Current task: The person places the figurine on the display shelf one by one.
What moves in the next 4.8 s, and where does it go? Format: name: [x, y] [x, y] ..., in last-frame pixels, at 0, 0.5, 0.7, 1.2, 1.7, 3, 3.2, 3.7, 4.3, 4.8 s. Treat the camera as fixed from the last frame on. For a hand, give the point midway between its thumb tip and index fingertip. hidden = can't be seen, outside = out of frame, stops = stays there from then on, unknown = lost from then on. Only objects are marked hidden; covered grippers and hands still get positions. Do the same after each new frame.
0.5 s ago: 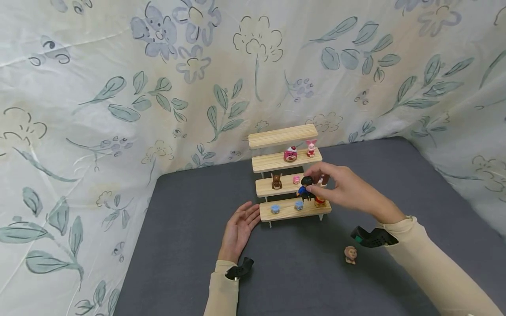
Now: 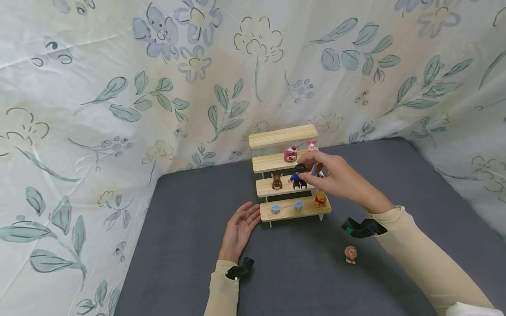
toy person with blue jacket and black hair: [299, 176] [291, 163] [288, 159] [282, 151] [277, 147] [267, 154] [267, 155] [268, 156] stops
right hand: [301, 171] [292, 158] [289, 155] [283, 146] [277, 142] [267, 148] [267, 150] [268, 151] [269, 153] [277, 153]

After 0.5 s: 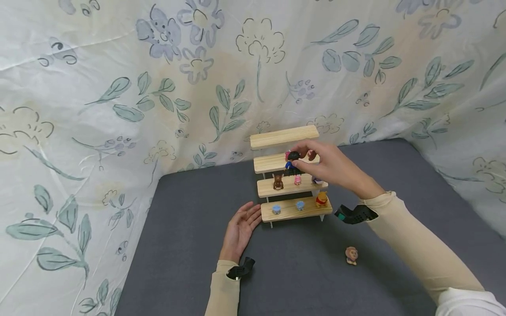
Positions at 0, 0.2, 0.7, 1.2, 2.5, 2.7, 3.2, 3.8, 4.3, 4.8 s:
toy person with blue jacket and black hair: [293, 163] [289, 159] [283, 152] [278, 148] [269, 154] [269, 155] [269, 156] stops
right hand: [294, 158] [291, 155] [284, 147] [278, 142] [269, 149] [269, 150] [269, 151] [270, 153] [279, 154] [292, 175]

